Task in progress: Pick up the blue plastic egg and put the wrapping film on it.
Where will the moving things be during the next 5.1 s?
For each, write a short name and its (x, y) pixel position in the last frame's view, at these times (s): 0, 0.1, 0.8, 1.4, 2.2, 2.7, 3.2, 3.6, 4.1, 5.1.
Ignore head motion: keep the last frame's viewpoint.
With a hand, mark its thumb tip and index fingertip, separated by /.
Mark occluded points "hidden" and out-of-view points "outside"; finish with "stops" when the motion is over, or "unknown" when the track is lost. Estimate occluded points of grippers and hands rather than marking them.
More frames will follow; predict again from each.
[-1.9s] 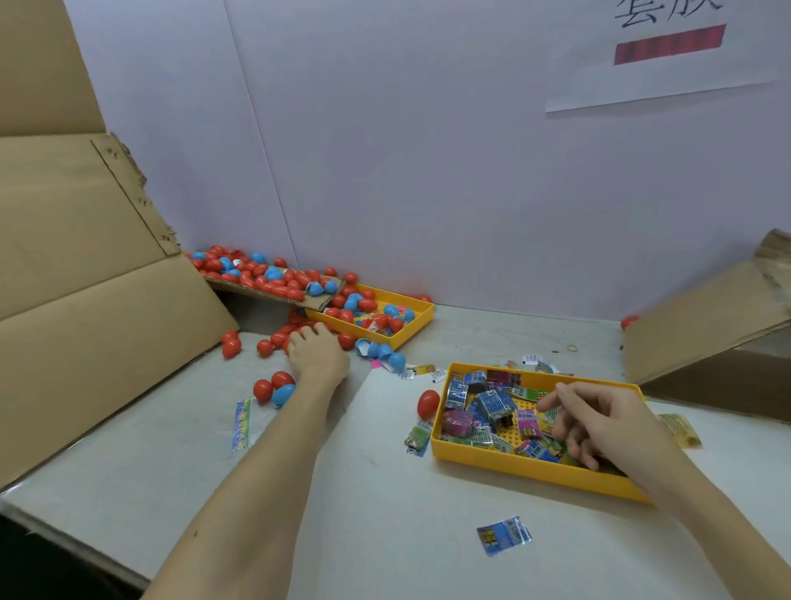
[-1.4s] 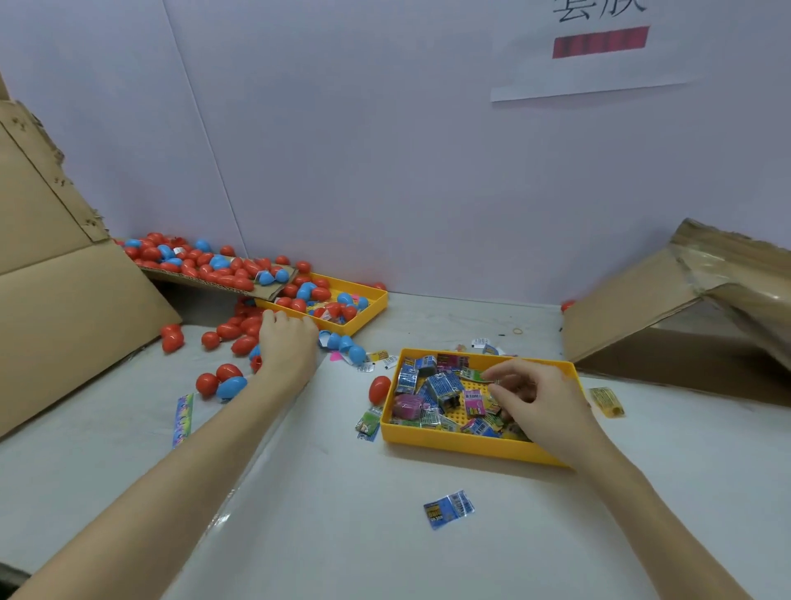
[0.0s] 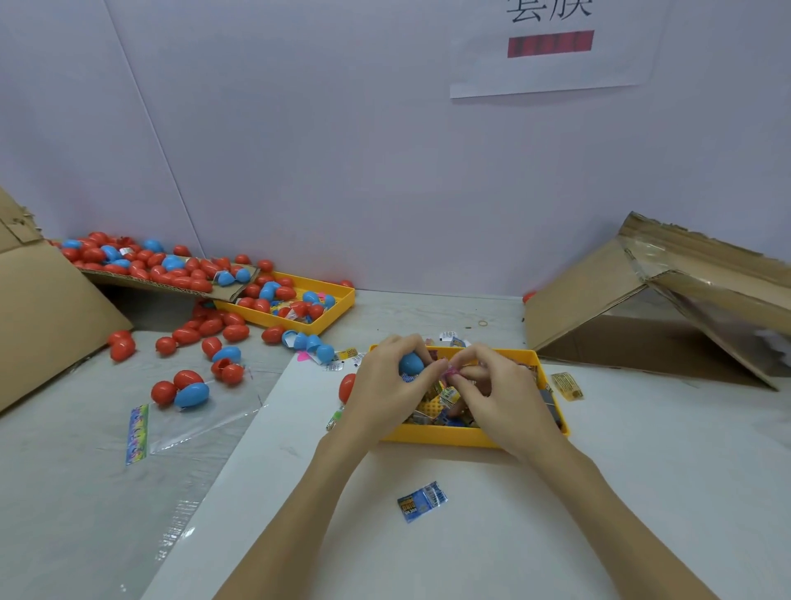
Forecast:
blue plastic egg: (412, 365) (411, 365) (437, 354) (446, 358) (444, 354) (445, 352) (449, 355) (456, 353) (462, 352) hidden
pink wrapping film: (451, 370) (450, 369) (468, 366) (461, 353) (457, 348) (459, 351) (459, 353) (464, 356) (466, 354) hidden
left hand: (445, 359)/(430, 368) (446, 358)/(429, 368) (443, 364)/(431, 336) (445, 364)/(440, 336) (442, 354)/(434, 328) (439, 351)/(437, 330) (445, 350)/(449, 331) (457, 364)/(451, 321) (448, 354)/(445, 319) (402, 321)/(418, 331)
right hand: (451, 373)/(452, 367) (450, 371)/(452, 368) (475, 341)/(469, 367) (464, 348)/(462, 351) (457, 356)/(459, 349) (462, 352)/(459, 345) (460, 354)/(456, 345) (468, 350)/(452, 352) (471, 345)/(446, 357) (549, 311)/(505, 319)

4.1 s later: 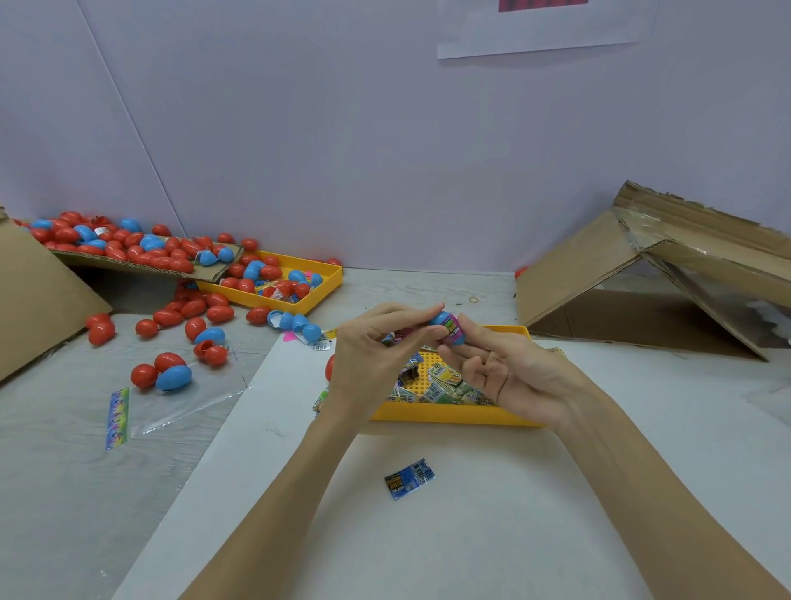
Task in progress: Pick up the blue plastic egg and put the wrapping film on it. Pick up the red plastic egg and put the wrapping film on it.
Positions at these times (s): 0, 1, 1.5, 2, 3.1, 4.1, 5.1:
red plastic egg: (257, 315) (257, 315) hidden hidden (400, 326) (423, 336) (441, 325)
yellow wrapping film: hidden hidden hidden hidden (449, 350) (455, 322) (462, 325)
left hand: (435, 330)/(431, 294) (387, 297)/(405, 308) (275, 313)/(259, 300) (265, 287)/(250, 290) (407, 318)/(410, 311) (435, 326)/(421, 307) (443, 322)/(443, 314)
right hand: (458, 321)/(434, 334) (540, 285)/(494, 294) (478, 315)/(453, 338) (464, 325)/(449, 343) (454, 335)/(453, 342) (455, 324)/(462, 312) (470, 305)/(463, 318)

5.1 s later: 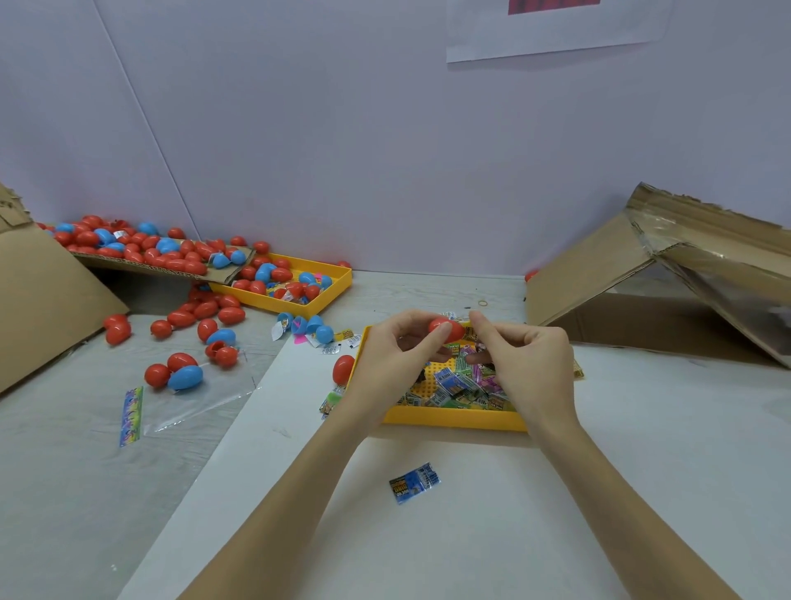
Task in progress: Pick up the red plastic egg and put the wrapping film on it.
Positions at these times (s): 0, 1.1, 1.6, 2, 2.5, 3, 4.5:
red plastic egg: (446, 329) (439, 323) (438, 321) (448, 311) (443, 320) (453, 317) hidden
yellow wrapping film: (468, 329) (458, 325) (455, 319) (464, 314) (454, 328) (460, 328) hidden
left hand: (449, 326)/(449, 318) (443, 320)/(441, 306) (443, 317)/(441, 299) (451, 320)/(445, 289) (444, 332)/(438, 293) (451, 325)/(449, 293) (380, 310)/(389, 313)
right hand: (476, 309)/(469, 322) (470, 308)/(457, 313) (456, 323)/(459, 309) (466, 318)/(454, 311) (459, 319)/(435, 321) (464, 314)/(440, 320) (472, 316)/(446, 337)

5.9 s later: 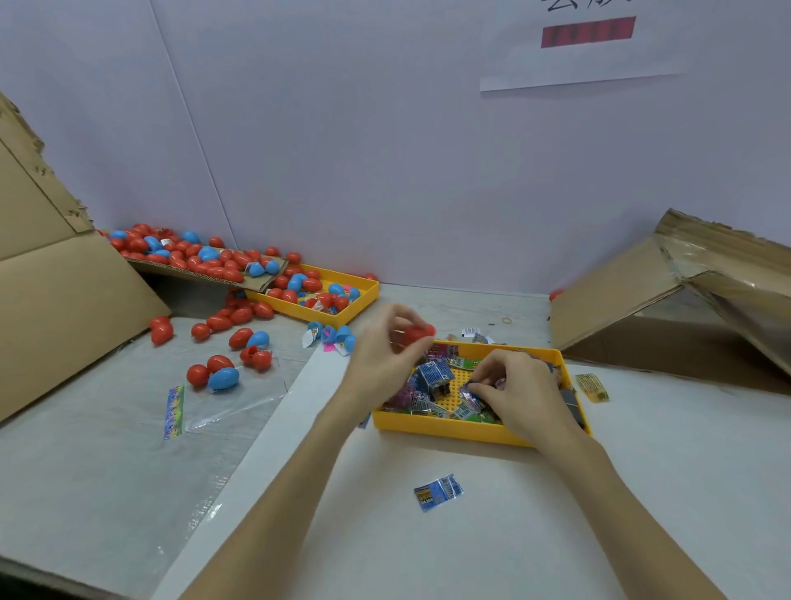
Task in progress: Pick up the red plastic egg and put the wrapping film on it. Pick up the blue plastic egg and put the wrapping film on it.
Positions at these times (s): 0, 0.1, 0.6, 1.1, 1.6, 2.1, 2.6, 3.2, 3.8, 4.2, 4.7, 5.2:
red plastic egg: (418, 334) (446, 340) (437, 351) (450, 351) (445, 345) (447, 343) (448, 344) (453, 340) (458, 348) (495, 321) hidden hidden
blue plastic egg: (257, 340) (257, 340) (257, 340) (257, 340) (257, 340) (257, 340) (257, 340) (257, 340) (257, 340) (257, 340) (257, 340) (277, 322)
blue wrapping film: (471, 397) (470, 388) (479, 357) (473, 350) (463, 339) (465, 340) (465, 342) (464, 347) (464, 349) (498, 320) hidden hidden
left hand: (429, 338)/(421, 324) (455, 342)/(447, 328) (445, 345)/(450, 338) (451, 353)/(450, 332) (446, 343)/(446, 326) (447, 340)/(448, 321) (443, 336)/(449, 319) (456, 349)/(450, 311) (449, 345)/(456, 319) (418, 320)/(435, 308) (389, 318)/(407, 329) (277, 336)/(257, 325)
right hand: (465, 382)/(472, 378) (465, 374)/(471, 377) (481, 344)/(480, 355) (484, 336)/(476, 351) (471, 345)/(469, 331) (473, 344)/(473, 330) (469, 344)/(468, 334) (466, 336)/(452, 342) (467, 338)/(446, 349) (502, 315)/(473, 324) (525, 312)/(494, 326) (485, 345)/(466, 364)

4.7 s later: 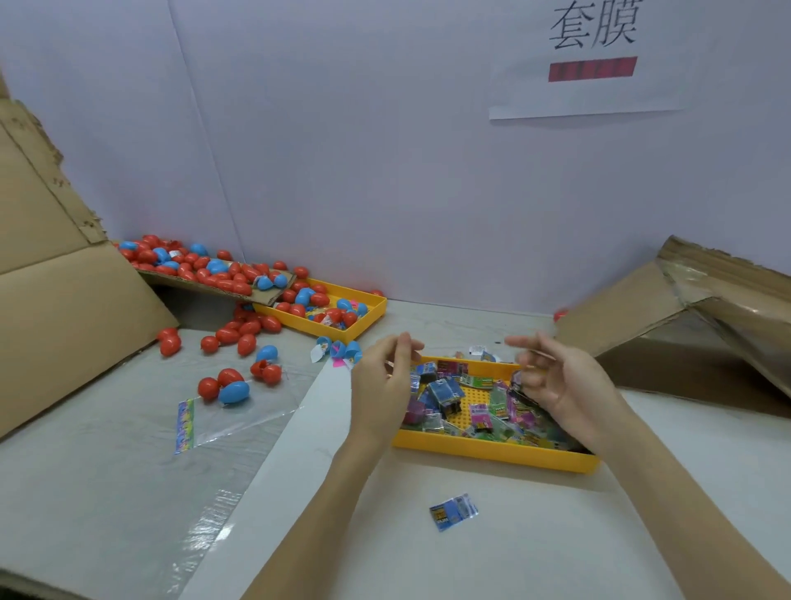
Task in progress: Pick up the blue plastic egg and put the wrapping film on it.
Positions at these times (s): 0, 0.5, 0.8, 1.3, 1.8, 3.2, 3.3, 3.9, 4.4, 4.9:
blue plastic egg: (267, 354) (288, 336) (300, 326) (449, 362) (446, 363) (463, 371) (462, 370) (459, 372) (466, 378) (467, 380)
pink wrapping film: (481, 417) (481, 417) (481, 417) (481, 412) (479, 385) (489, 371) (489, 370) (486, 388) stops
left hand: (402, 336)/(419, 346) (285, 350)/(265, 339) (306, 324)/(293, 311) (454, 356)/(446, 352) (453, 369)/(456, 349) (458, 362)/(467, 352) (458, 361)/(467, 352) (458, 362)/(464, 353) (464, 369)/(470, 360) (470, 372)/(468, 362)
right hand: (534, 332)/(504, 345) (497, 364)/(477, 383) (500, 367)/(483, 377) (472, 397)/(479, 400) (484, 373)/(472, 375) (499, 357)/(478, 364) (497, 358)/(477, 368) (486, 373)/(482, 366) (491, 366)/(483, 360) (485, 371)/(483, 359)

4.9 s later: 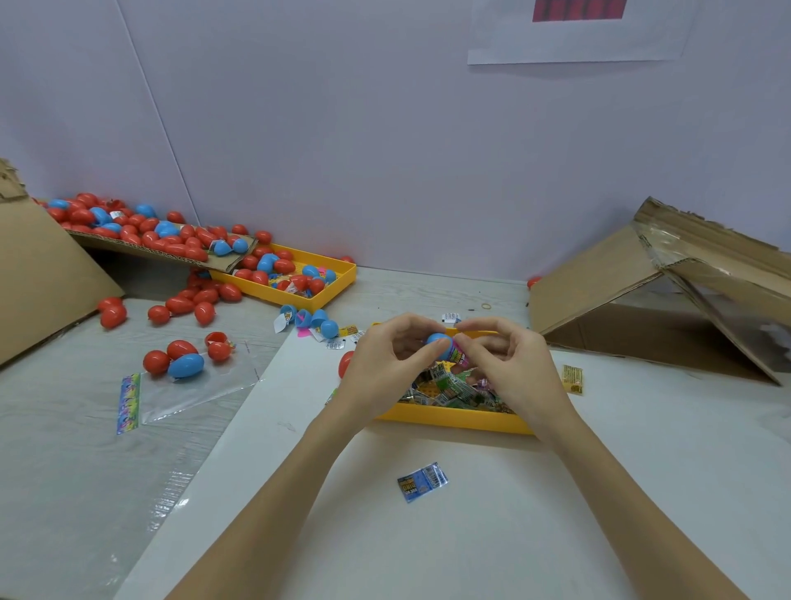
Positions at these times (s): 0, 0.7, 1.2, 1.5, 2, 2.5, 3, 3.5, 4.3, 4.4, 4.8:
blue plastic egg: (440, 346) (442, 344) (442, 343) (442, 345) (442, 350) (445, 341) (456, 329) (451, 326) (445, 325) (465, 315) (750, 257)
pink wrapping film: (459, 353) (454, 347) (455, 346) (454, 348) (457, 346) (457, 342) (470, 339) (457, 338) (448, 327) (467, 318) (751, 258)
left hand: (443, 339)/(442, 328) (430, 333)/(439, 321) (430, 331)/(437, 318) (429, 331)/(438, 318) (432, 329)/(440, 321) (438, 333)/(437, 318) (463, 340)/(461, 303) (450, 324)/(462, 303) (433, 312)/(446, 295) (423, 305)/(435, 282) (394, 293)/(422, 305)
right hand: (459, 337)/(458, 325) (454, 342)/(465, 308) (455, 340)/(466, 309) (456, 339)/(467, 310) (457, 338)/(465, 313) (456, 338)/(461, 318) (477, 326)/(451, 325) (460, 328)/(436, 333) (449, 325)/(423, 333) (472, 311)/(441, 330) (617, 230)/(567, 257)

